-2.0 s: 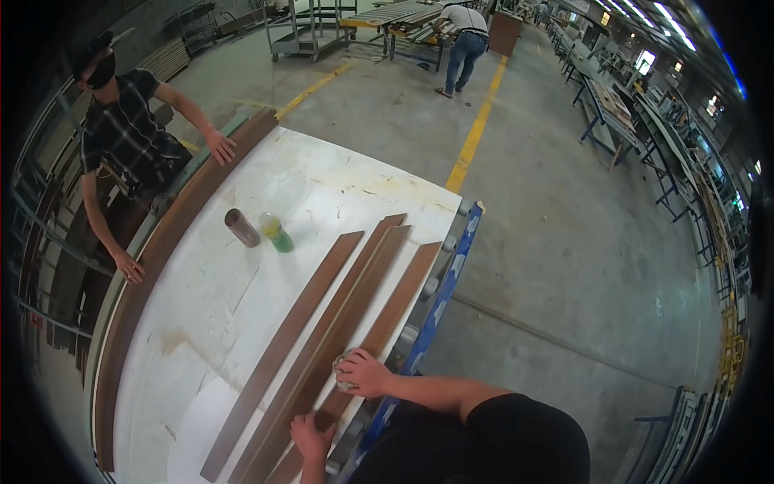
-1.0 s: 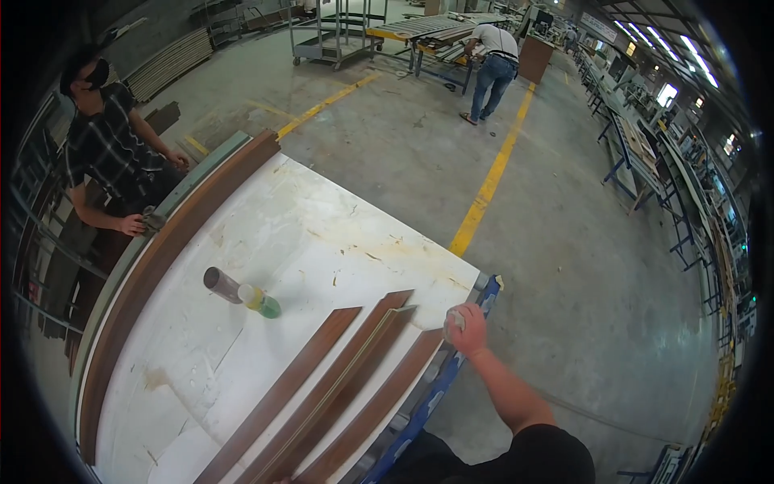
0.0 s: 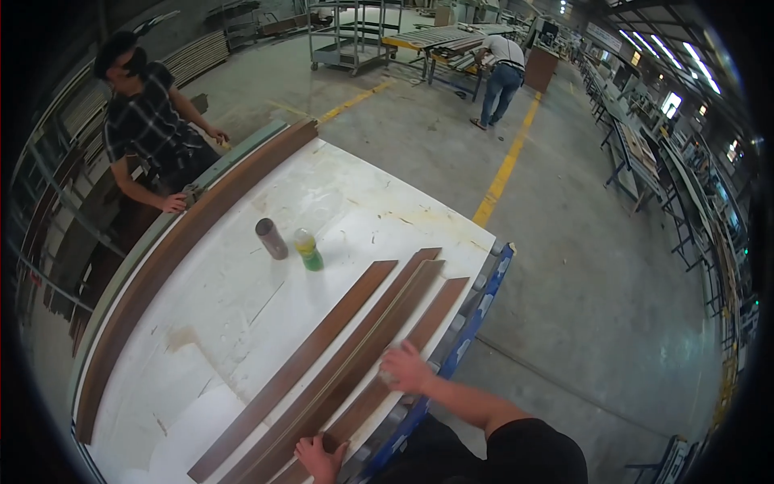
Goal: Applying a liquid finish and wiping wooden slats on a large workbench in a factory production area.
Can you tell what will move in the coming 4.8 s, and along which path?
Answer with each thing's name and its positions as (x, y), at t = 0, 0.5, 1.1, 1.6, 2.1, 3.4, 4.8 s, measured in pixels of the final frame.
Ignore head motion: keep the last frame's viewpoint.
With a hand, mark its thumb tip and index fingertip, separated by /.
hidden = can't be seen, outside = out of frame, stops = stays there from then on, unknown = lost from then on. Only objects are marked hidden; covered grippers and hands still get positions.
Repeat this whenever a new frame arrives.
crumpled beige wiping rag: (393, 368) (455, 280) (460, 285) (429, 328) (414, 341) (378, 383) (299, 469)
left hand: (348, 446)/(323, 435) (345, 447)/(321, 437) (346, 446)/(321, 436) (346, 447)/(321, 436) (346, 445)/(319, 435) (347, 446)/(323, 436) outside
right hand: (391, 384)/(383, 369) (446, 297)/(444, 285) (448, 294)/(452, 279) (421, 342)/(426, 317) (405, 343)/(420, 320) (377, 399)/(373, 379) (305, 472)/(295, 458)

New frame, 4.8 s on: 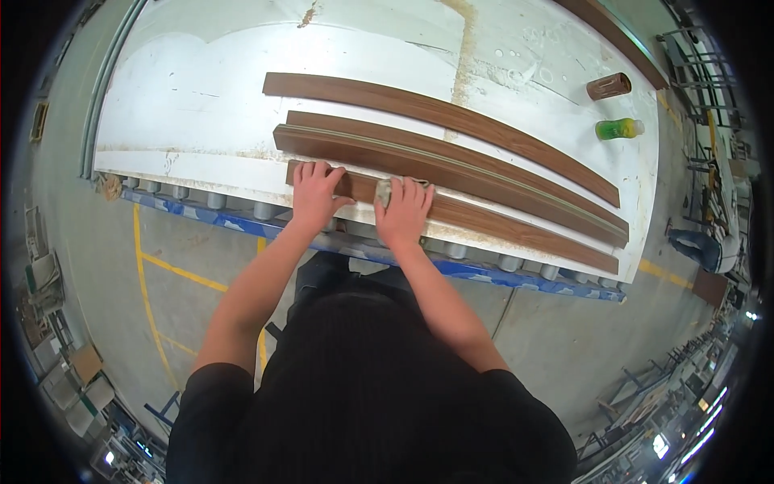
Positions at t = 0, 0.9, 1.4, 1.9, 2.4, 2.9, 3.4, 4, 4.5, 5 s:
crumpled beige wiping rag: (392, 192) (429, 206) (300, 165) (357, 186) (292, 176) (293, 171) (445, 210) (510, 230) (472, 235) (534, 246)
left hand: (347, 202)/(342, 171) (309, 193)/(303, 164) (288, 166)/(292, 156) (281, 153)/(291, 161) (277, 155)/(287, 159) (294, 188)/(295, 159) (294, 189)/(292, 163) (308, 192)/(311, 168) stops
right hand: (392, 200)/(407, 182) (420, 203)/(434, 188) (291, 185)/(296, 155) (355, 195)/(360, 171) (297, 183)/(292, 157) (293, 178)/(293, 159) (441, 212)/(444, 197) (508, 231)/(522, 215) (471, 232)/(478, 221) (536, 236)/(547, 234)

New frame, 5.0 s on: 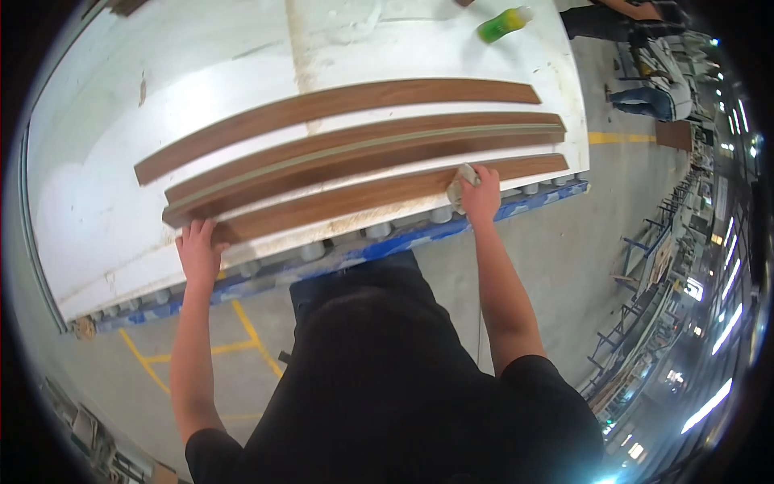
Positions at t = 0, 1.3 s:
crumpled beige wiping rag: (463, 186) (549, 164)
left hand: (225, 248)/(214, 225) (375, 210)/(371, 178)
right hand: (461, 176)/(473, 169) (554, 155)/(558, 154)

